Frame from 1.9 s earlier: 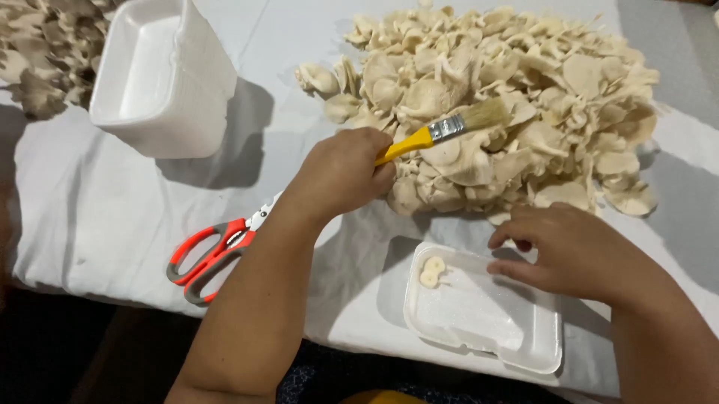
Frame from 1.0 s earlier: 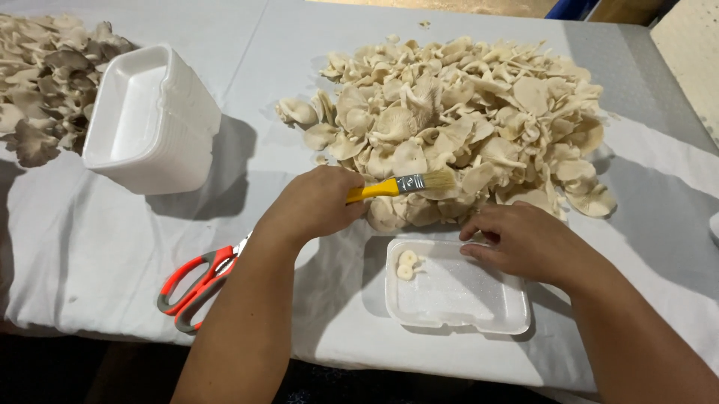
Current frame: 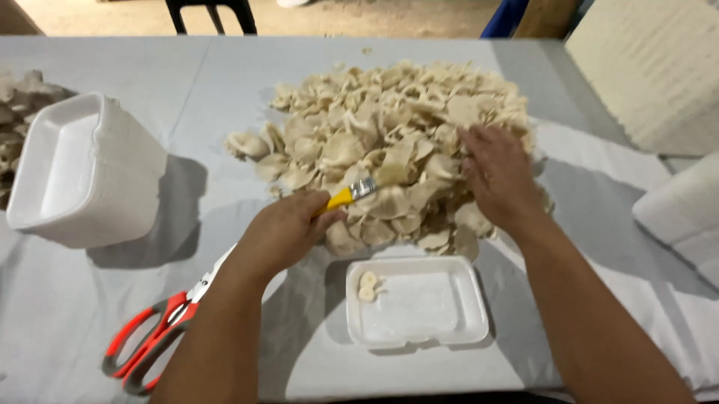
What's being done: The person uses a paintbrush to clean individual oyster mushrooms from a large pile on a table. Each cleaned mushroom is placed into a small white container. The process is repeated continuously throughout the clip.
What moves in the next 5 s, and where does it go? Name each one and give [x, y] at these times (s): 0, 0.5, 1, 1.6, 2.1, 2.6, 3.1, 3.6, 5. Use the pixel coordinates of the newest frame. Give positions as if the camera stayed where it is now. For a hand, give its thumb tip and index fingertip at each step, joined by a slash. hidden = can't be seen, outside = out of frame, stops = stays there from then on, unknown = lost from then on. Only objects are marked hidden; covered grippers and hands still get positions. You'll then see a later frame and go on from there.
yellow-handled paintbrush: [353, 192] [358, 202] [360, 211] [359, 211] [359, 200] [368, 201] outside outside [484, 369]
small oyster mushroom: hidden hidden hidden [467, 154] [466, 162] [554, 124] [618, 377] outside [638, 337]
left hand: [341, 214]/[327, 210] [338, 223]/[332, 224] [333, 230]/[329, 224] [329, 232]/[329, 219] [337, 217]/[327, 220] [349, 218]/[338, 223] outside outside [411, 354]/[417, 349]
right hand: [466, 165]/[461, 132] [468, 160]/[468, 139] [467, 162]/[479, 130] [473, 163]/[478, 152] [472, 165]/[475, 155] [555, 140]/[569, 140] [618, 397]/[607, 376] outside [650, 350]/[662, 334]

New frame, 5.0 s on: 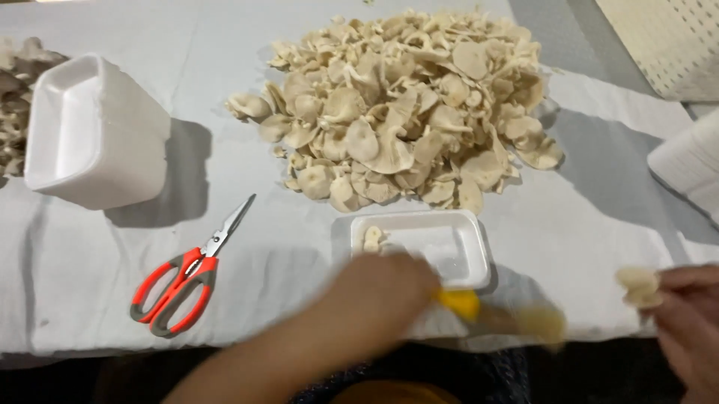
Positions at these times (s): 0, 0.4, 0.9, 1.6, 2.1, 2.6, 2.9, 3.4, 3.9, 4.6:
yellow-handled paintbrush: [481, 312] [350, 135] [369, 161] [352, 147] [337, 136] [344, 142] [344, 142] [344, 144] [313, 124] [314, 123]
small oyster mushroom: [638, 285] [500, 86] [436, 141] [440, 153] [414, 195] [373, 260] stops
left hand: [412, 300]/[417, 295] [327, 160]/[319, 169] [344, 176]/[336, 178] [328, 167]/[316, 173] [311, 161]/[302, 165] [322, 162]/[316, 160] [322, 164]/[317, 161] [316, 167]/[308, 173] [307, 146]/[293, 167] [312, 142]/[297, 167]
right hand: [648, 297]/[662, 281] [513, 87]/[514, 74] [447, 139]/[439, 130] [453, 147]/[440, 139] [428, 200]/[425, 202] [386, 263]/[388, 259] [381, 267]/[388, 261] [460, 115]/[477, 144] [496, 105]/[506, 110] [484, 114]/[484, 104]

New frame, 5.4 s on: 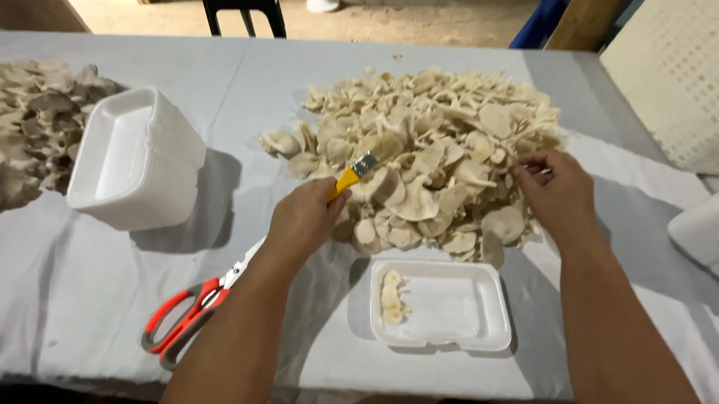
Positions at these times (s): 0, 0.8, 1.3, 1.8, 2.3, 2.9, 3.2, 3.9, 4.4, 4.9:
yellow-handled paintbrush: [356, 172] [360, 180] [362, 179] [365, 179] [397, 204] [389, 193] [402, 202] [378, 183] stops
small oyster mushroom: hidden [500, 181] [525, 175] [515, 164] [472, 176] [472, 166] [459, 178] [421, 257] [400, 317] [392, 319]
left hand: [347, 190]/[331, 207] [349, 201]/[340, 208] [351, 202]/[342, 204] [351, 203]/[342, 206] [379, 219]/[371, 217] [368, 212]/[360, 213] [380, 219]/[371, 218] [359, 205]/[352, 206] [358, 205]/[353, 204] [361, 203]/[349, 209]
right hand: [519, 170]/[520, 163] [504, 184]/[511, 183] [540, 171]/[540, 172] [525, 169]/[529, 148] [493, 180]/[487, 163] [494, 175]/[492, 158] [481, 186]/[478, 171] [434, 262]/[426, 250] [412, 319]/[411, 316] [410, 336]/[411, 329]

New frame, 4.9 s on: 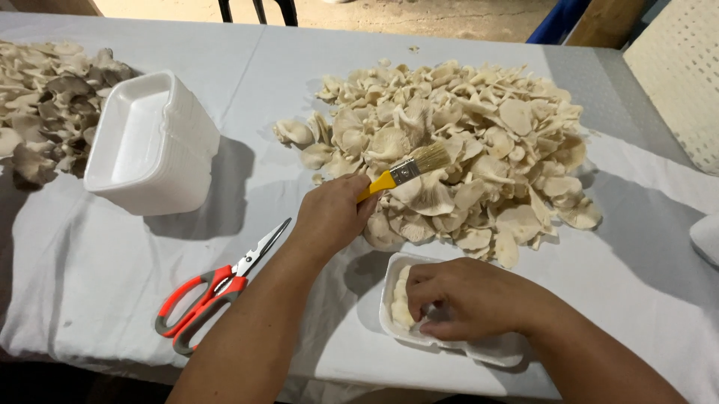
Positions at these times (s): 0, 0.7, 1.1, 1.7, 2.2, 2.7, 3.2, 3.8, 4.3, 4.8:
small oyster mushroom: hidden hidden hidden [478, 254] [478, 254] [478, 254] [477, 256] [478, 256] [494, 243] [479, 189]
left hand: [376, 196]/[364, 202] [366, 197]/[358, 204] [370, 192]/[358, 202] [370, 197]/[360, 203] [371, 197]/[363, 200] [370, 197]/[365, 201] [371, 197]/[365, 200] [372, 198]/[364, 202] [375, 197]/[360, 206] [385, 206]/[376, 212]
right hand: [424, 332]/[425, 324] [546, 181]/[555, 180] [549, 179]/[556, 185] [495, 255]/[492, 260] [475, 261]/[492, 252] [483, 259]/[497, 252] [488, 256]/[490, 249] [488, 260]/[492, 252] [506, 248]/[502, 253] [491, 197]/[492, 177]

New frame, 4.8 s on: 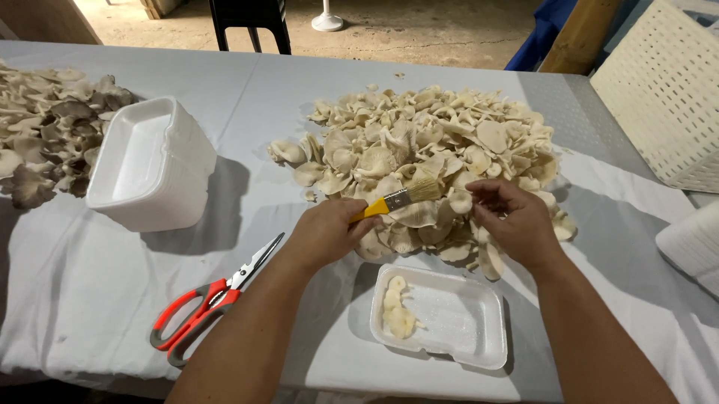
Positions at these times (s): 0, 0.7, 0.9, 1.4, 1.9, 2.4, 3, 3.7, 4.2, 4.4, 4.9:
yellow-handled paintbrush: [386, 203] [391, 207] [395, 211] [398, 216] [404, 222] [380, 197] [385, 202] [378, 192] [380, 194] [379, 193] [385, 201]
small oyster mushroom: [461, 202] [462, 199] [460, 199] [454, 208] [455, 215] [427, 244] [398, 295] stops
tiny oyster mushroom: hidden hidden hidden hidden hidden hidden hidden hidden hidden [383, 223] [453, 193]
left hand: [374, 219]/[366, 225] [375, 224]/[366, 227] [376, 229]/[370, 227] [375, 231]/[369, 230] [381, 235]/[379, 226] [357, 217]/[353, 212] [362, 219]/[359, 220] [360, 213]/[356, 213] [361, 214]/[355, 216] [360, 215]/[355, 216] [366, 221]/[360, 221]
right hand: [472, 210]/[472, 191] [475, 202]/[473, 192] [476, 203]/[473, 191] [467, 205]/[462, 197] [455, 214]/[453, 202] [440, 253]/[434, 245] [410, 298]/[414, 296] [422, 247]/[408, 235] [424, 259]/[387, 243] [414, 254]/[389, 233] [470, 195]/[464, 188]

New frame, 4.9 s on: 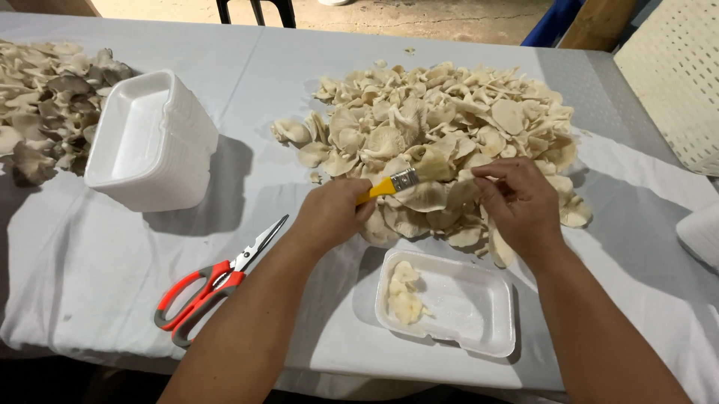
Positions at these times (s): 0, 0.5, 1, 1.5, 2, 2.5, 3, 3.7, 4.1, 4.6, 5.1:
yellow-handled paintbrush: [393, 183] [401, 193] [400, 191] [402, 194] [398, 190] [395, 187] [403, 196] stops
tiny oyster mushroom: [465, 175] [461, 177] [460, 177] [464, 178] [460, 179] [460, 180] [462, 183] [463, 185] [459, 187] stops
left hand: [373, 204]/[367, 204] [381, 209]/[375, 212] [376, 210]/[375, 203] [380, 212]/[379, 205] [374, 208]/[374, 205] [371, 207]/[371, 201] [378, 213]/[380, 203] [378, 215]/[382, 201] [380, 215]/[383, 205] [398, 214]/[376, 220] [397, 214]/[373, 222]
right hand: [484, 177]/[477, 170] [474, 186]/[475, 178] [476, 184]/[473, 178] [480, 183]/[476, 175] [476, 185]/[477, 177] [477, 186]/[475, 178] [477, 192]/[469, 180] [473, 193]/[468, 182] stops

